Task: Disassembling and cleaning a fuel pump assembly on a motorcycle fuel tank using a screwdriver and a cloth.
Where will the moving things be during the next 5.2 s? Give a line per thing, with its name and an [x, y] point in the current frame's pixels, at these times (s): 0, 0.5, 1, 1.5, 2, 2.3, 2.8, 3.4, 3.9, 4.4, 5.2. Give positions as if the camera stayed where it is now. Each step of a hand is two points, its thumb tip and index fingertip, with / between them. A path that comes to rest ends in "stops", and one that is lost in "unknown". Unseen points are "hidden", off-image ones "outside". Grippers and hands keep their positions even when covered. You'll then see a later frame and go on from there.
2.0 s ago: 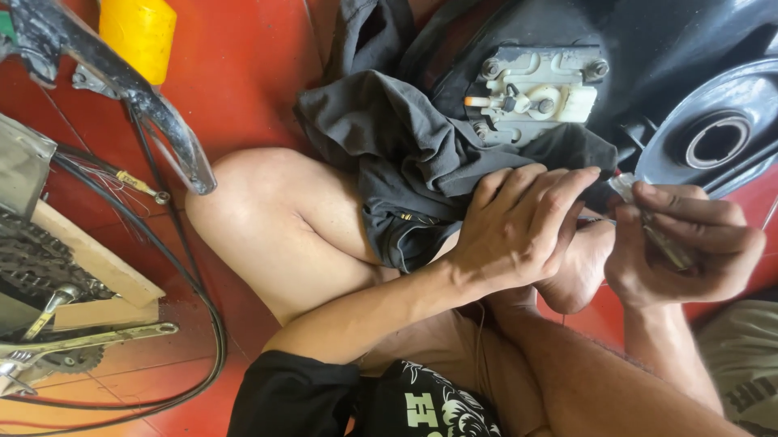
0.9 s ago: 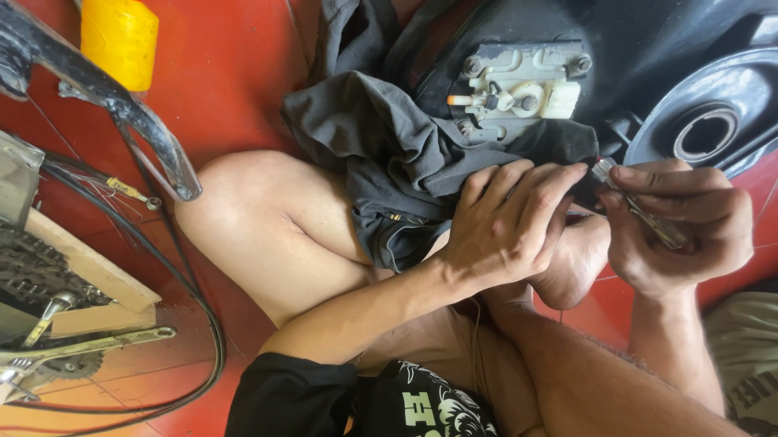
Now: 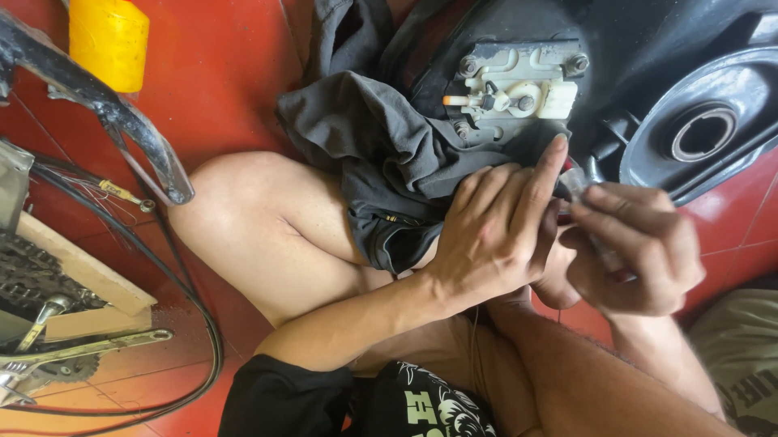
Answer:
clear-handled red screwdriver: [590, 212] [610, 217] [633, 199] [616, 214] [626, 228] [639, 214] [635, 214] [627, 208] [632, 203] [614, 209] [567, 209]
left hand: [560, 212]/[554, 143] [573, 208]/[562, 148] [547, 189]/[558, 144] [575, 197]/[562, 149] [562, 199]/[565, 161] [590, 205]/[565, 154] [595, 206]/[569, 153] [589, 203]/[572, 152] [582, 199]/[567, 152] [554, 197]/[556, 157] [550, 207]/[547, 156]
right hand: [563, 210]/[583, 211] [600, 212]/[629, 208] [603, 203]/[636, 190] [584, 195]/[619, 204] [604, 224]/[633, 222] [624, 199]/[671, 198] [621, 191]/[658, 205] [595, 176]/[629, 207] [591, 192]/[641, 200] [614, 196]/[628, 211] [549, 205]/[558, 213]

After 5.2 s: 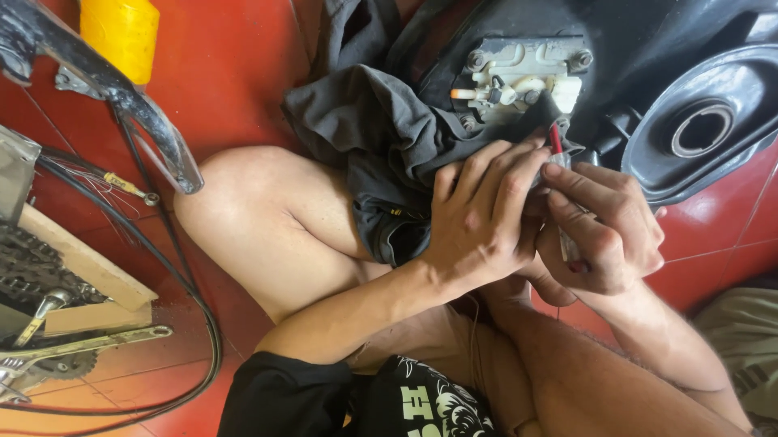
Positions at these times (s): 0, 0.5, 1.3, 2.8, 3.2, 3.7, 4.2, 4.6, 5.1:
clear-handled red screwdriver: [564, 200] [566, 209] [561, 207] [527, 205] [533, 201] [537, 199] [529, 205] [534, 214] [528, 199]
dark grey cloth: [389, 136] [387, 135] [385, 130] [378, 134] [375, 134] [376, 136] [375, 138] [374, 133] [377, 117]
left hand: [547, 199]/[544, 146] [541, 197]/[543, 152] [537, 198]/[538, 153] [499, 196]/[507, 160] [502, 197]/[510, 157] [513, 189]/[509, 155] [498, 188]/[499, 157] [492, 190]/[506, 168] [494, 193]/[503, 164]
right hand: [546, 197]/[555, 203] [546, 202]/[560, 213] [543, 200]/[558, 216] [511, 192]/[524, 211] [515, 190]/[526, 207] [522, 198]/[532, 203] [505, 186]/[518, 203] [516, 220]/[514, 199] [506, 204]/[506, 188]

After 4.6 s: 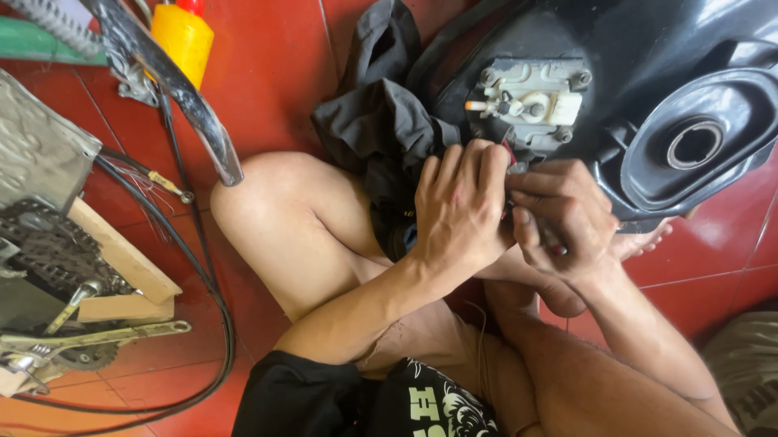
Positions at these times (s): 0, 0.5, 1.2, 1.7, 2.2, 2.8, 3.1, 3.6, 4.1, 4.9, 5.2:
clear-handled red screwdriver: [531, 206] [526, 192] [525, 196] [534, 189] [533, 197] [526, 200] [524, 196] [546, 198] [534, 199] [537, 212] [618, 207]
left hand: [495, 190]/[507, 168] [497, 193]/[505, 164] [496, 190]/[502, 167] [519, 181]/[503, 158] [504, 183]/[509, 167] [504, 183]/[506, 168] [499, 183]/[502, 160] [506, 187]/[514, 166] [505, 189]/[512, 164] [511, 194]/[513, 179] [556, 204]/[551, 169]
right hand: [515, 211]/[514, 194] [506, 195]/[507, 183] [506, 193]/[514, 187] [527, 185]/[538, 192] [518, 184]/[523, 183] [511, 204]/[516, 189] [505, 199]/[513, 189] [533, 191]/[546, 196] [516, 190]/[523, 189] [520, 205]/[526, 201] [631, 205]/[640, 205]

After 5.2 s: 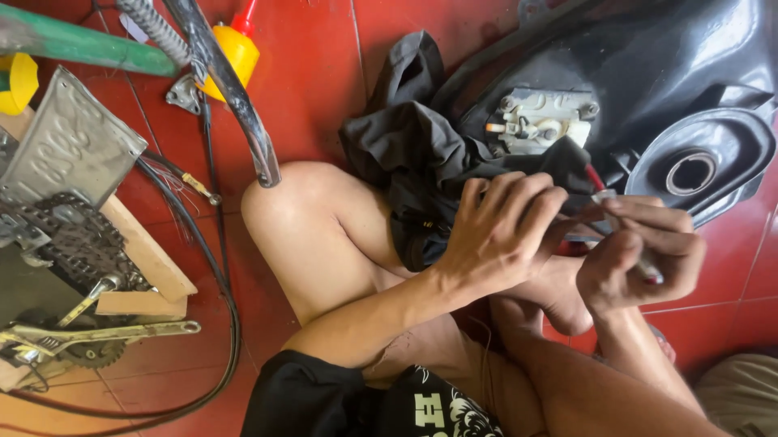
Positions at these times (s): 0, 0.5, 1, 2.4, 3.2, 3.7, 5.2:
clear-handled red screwdriver: [620, 225] [624, 211] [629, 69] [637, 56] [622, 48] [601, 56] [659, 53]
dark grey cloth: [419, 154] [411, 144] [449, 186] [450, 163] [453, 173] [459, 172] [462, 168]
left hand: [563, 221]/[560, 187] [544, 175]/[519, 140] [508, 114]/[495, 93] [514, 72]/[526, 54] [525, 147]/[541, 44] [514, 102]/[527, 71] [529, 99]/[540, 72]
right hand: [631, 223]/[639, 224] [625, 223]/[626, 203] [603, 69]/[661, 41] [639, 41]/[645, 9] [577, 46]/outside [556, 52]/[604, 23] [645, 18]/outside

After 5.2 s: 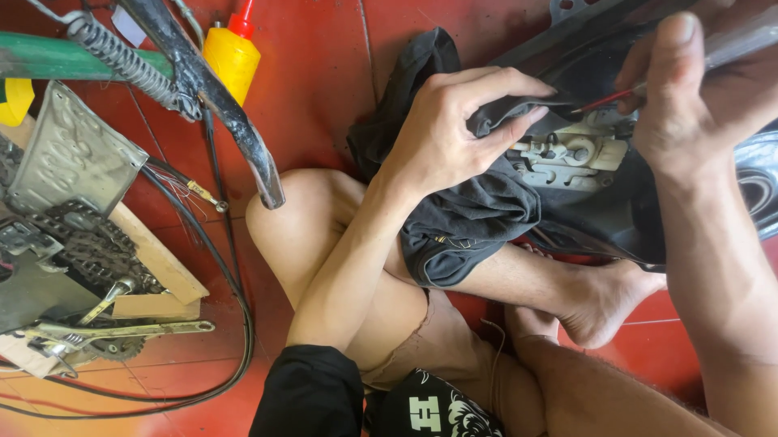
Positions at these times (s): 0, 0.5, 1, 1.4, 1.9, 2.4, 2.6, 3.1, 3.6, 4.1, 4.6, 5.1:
clear-handled red screwdriver: [693, 67] [662, 55] [668, 70] [671, 74] [669, 83] [669, 64] [656, 72] [633, 65] [654, 79] [594, 150] [663, 63] [711, 74]
dark grey cloth: [462, 194] [459, 185] [459, 185] [457, 186] [458, 185] [459, 186] [462, 186] [460, 182] [462, 186] [456, 190] [460, 175] [480, 172]
left hand: [537, 121]/[548, 94] [546, 110]/[560, 86] [548, 113]/[557, 88] [550, 114]/[558, 85] [542, 117]/[556, 83] [541, 112]/[552, 89] [527, 101]/[537, 82] [528, 100]/[535, 76] [531, 114]/[539, 94] [515, 123]/[528, 101] [562, 82]/[579, 53] [584, 88]/[596, 69]
right hand: [676, 29]/[679, 2] [620, 24]/outside [601, 55]/[661, 20] [618, 53]/[658, 42] [618, 50]/[663, 54] [603, 47]/[651, 28] [584, 74]/outside [659, 39]/outside [661, 73]/[672, 27] [555, 141]/[569, 144] [730, 29]/[645, 50] [690, 69]/[735, 1]

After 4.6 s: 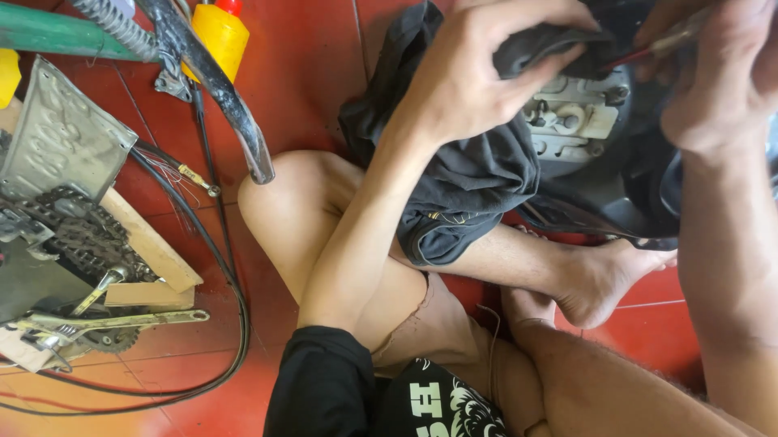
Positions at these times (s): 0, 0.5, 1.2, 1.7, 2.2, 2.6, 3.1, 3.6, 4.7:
clear-handled red screwdriver: [675, 39] [728, 47] [712, 50] [709, 61] [704, 65] [693, 48] [693, 43] [700, 42] [712, 43]
dark grey cloth: [462, 158] [483, 155] [487, 148] [481, 152] [478, 153] [479, 151] [479, 148] [480, 149] [481, 154]
left hand: [570, 58]/[589, 25] [592, 65]/[606, 44] [587, 61]/[611, 34] [588, 83]/[610, 60] [584, 83]/[597, 65] [580, 75]/[593, 58] [568, 59]/[572, 43] [573, 62]/[577, 43] [563, 66]/[577, 39]
right hand: outside/[655, 26] [705, 42]/outside [685, 44]/outside [669, 56]/[713, 6] [660, 59]/[701, 11] [656, 51]/outside [691, 41]/outside [691, 40]/outside [707, 54]/[699, 20]

